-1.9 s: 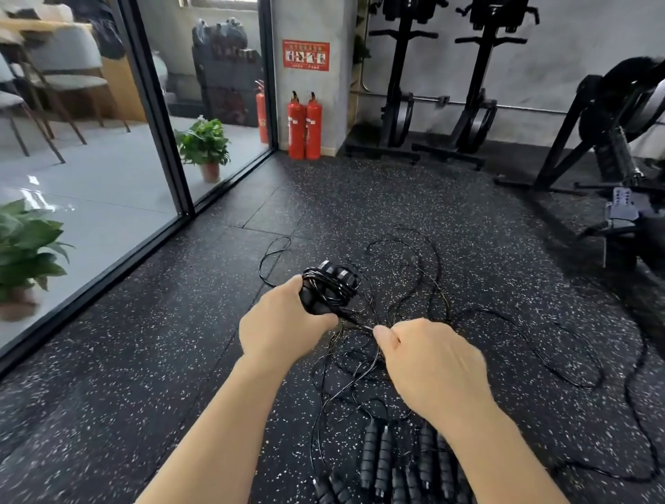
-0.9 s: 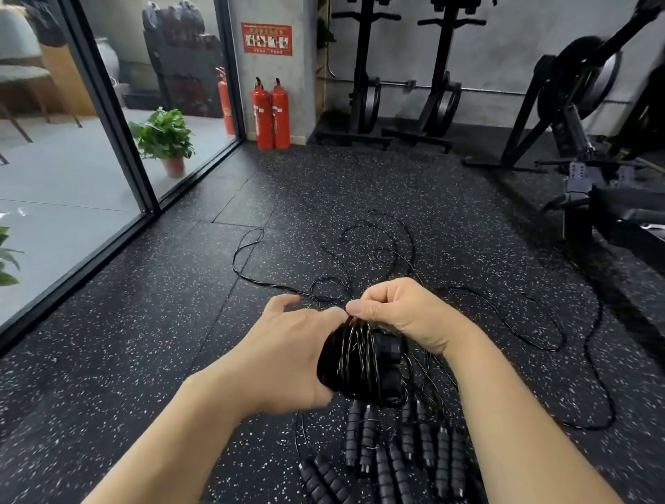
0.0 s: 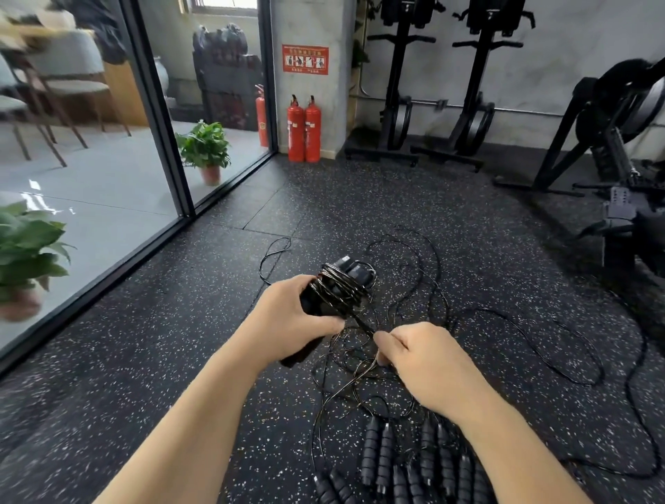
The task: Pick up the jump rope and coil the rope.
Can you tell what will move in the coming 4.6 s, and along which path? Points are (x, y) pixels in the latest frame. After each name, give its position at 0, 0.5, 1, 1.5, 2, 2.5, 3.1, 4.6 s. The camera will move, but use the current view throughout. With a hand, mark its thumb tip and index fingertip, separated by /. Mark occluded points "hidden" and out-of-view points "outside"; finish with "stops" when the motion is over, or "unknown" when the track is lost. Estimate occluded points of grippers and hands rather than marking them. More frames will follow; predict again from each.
black jump rope with foam handles: (332, 291) (365, 328) (397, 372) (383, 309) (375, 294) (368, 305) (327, 284) (417, 321)
left hand: (339, 326)/(331, 303) (358, 343)/(351, 317) (390, 384)/(393, 348) (390, 356)/(380, 284) (382, 329)/(365, 279) (367, 308)/(361, 323) (328, 295)/(319, 298) (416, 358)/(397, 337)
right hand: (376, 328)/(390, 366) (382, 296)/(410, 321) (378, 316)/(397, 325) (423, 310)/(414, 318) (363, 299)/(367, 326) (378, 293)/(360, 313) (394, 303)/(387, 343) (415, 344)/(412, 336)

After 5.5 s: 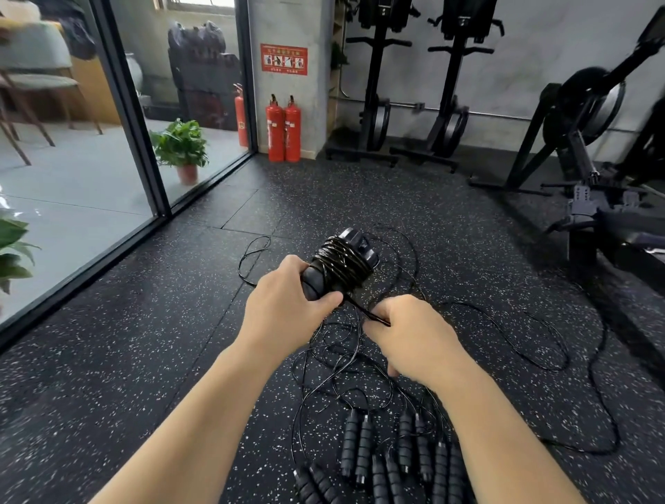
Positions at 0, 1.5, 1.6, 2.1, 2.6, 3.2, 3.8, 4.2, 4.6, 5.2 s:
black jump rope with foam handles: (335, 268) (336, 271) (330, 271) (334, 274) (331, 273) (324, 274) (327, 272) (321, 271) (330, 269) (335, 273)
left hand: (340, 288)/(311, 277) (358, 290)/(351, 275) (346, 284)/(346, 274) (350, 286)/(355, 278) (333, 286)/(340, 289) (325, 274)/(336, 285) (324, 263)/(342, 282) (318, 265)/(332, 280) (330, 263)/(334, 275) (342, 273)/(349, 285)
right hand: (367, 315)/(369, 333) (367, 312)/(367, 292) (374, 298)/(374, 284) (370, 282)/(370, 260) (343, 290)/(339, 275) (337, 297)/(332, 280) (340, 289)/(336, 279) (336, 288)/(331, 272) (339, 288)/(345, 270) (341, 294)/(347, 261)

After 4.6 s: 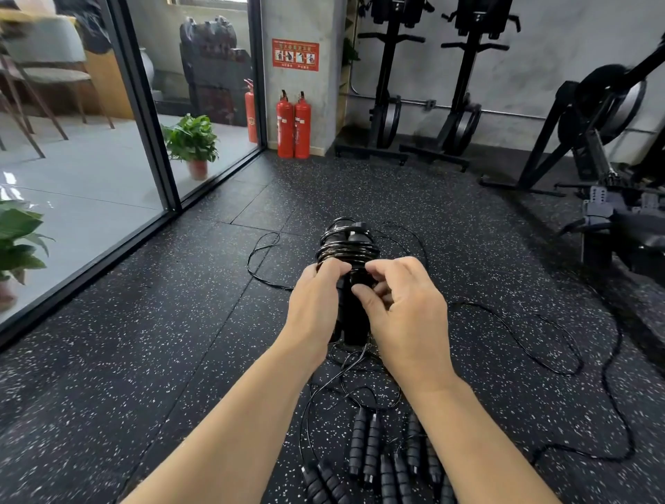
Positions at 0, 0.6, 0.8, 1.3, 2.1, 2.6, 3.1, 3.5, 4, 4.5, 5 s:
black jump rope with foam handles: (348, 265) (354, 269) (360, 263) (361, 266) (375, 265) (388, 266) (374, 298) (385, 291) (388, 295) (391, 294) (402, 288)
left hand: (350, 259)/(352, 271) (360, 270)/(368, 281) (359, 262)/(375, 277) (357, 258)/(375, 280) (379, 278)/(372, 262) (399, 273)/(386, 266) (388, 315)/(379, 303) (396, 329)/(391, 296) (418, 290)/(400, 291) (408, 270)/(406, 296) (384, 247)/(384, 265)
right hand: (358, 285)/(365, 267) (360, 291)/(367, 257) (370, 278)/(381, 262) (366, 282)/(379, 273) (381, 288)/(394, 293) (393, 280)/(412, 271) (392, 309)/(375, 306) (411, 286)/(406, 286) (417, 279)/(416, 277) (424, 273)/(433, 284) (422, 278)/(422, 279)

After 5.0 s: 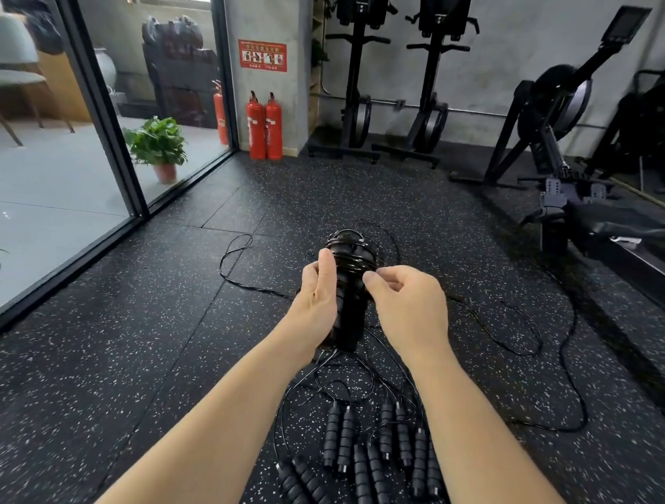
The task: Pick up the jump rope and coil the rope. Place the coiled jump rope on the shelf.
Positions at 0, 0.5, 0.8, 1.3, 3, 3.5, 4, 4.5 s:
black jump rope with foam handles: (349, 279) (394, 288) (414, 298) (466, 315) hidden hidden hidden hidden
left hand: (324, 240)/(335, 258) (386, 266)/(394, 290) (411, 277)/(410, 304) (455, 292)/(433, 264) unknown
right hand: (368, 269)/(370, 269) (394, 282)/(400, 285) (414, 290)/(415, 304) (466, 314)/(472, 315) unknown

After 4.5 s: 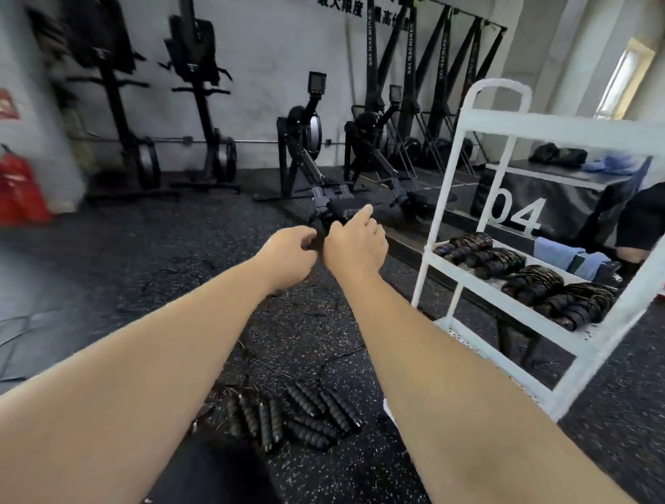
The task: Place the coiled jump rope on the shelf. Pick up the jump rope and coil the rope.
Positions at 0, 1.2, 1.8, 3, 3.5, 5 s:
black jump rope with foam handles: outside outside outside outside (43, 499) (64, 336)
left hand: (308, 256)/(323, 249) (112, 398)/(111, 392) (172, 475)/outside outside (73, 493)/(39, 456) (96, 323)/(73, 309)
right hand: (341, 222)/(374, 204) (177, 357)/(187, 362) (191, 392)/(189, 399) (181, 397)/(182, 404) (126, 374)/(125, 382) (122, 280)/(134, 309)

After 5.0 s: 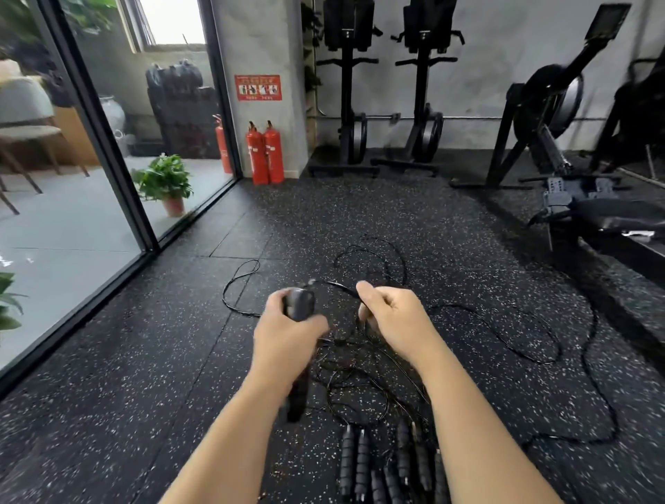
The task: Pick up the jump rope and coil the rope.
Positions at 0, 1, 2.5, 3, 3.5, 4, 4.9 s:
black jump rope with foam handles: (298, 348) (279, 351) (113, 241) (82, 343) (203, 318) (239, 334) (253, 406)
left hand: (322, 323)/(304, 297) (308, 320)/(322, 305) (208, 167)/(245, 154) (194, 327)/(215, 312) (262, 322)/(264, 308) (291, 342)/(286, 309) (330, 383)/(327, 324)
right hand: (358, 280)/(363, 321) (323, 340)/(320, 349) (401, 157)/(387, 159) (403, 221)/(390, 221) (398, 241)/(383, 232) (309, 276)/(340, 311) (373, 229)/(400, 281)

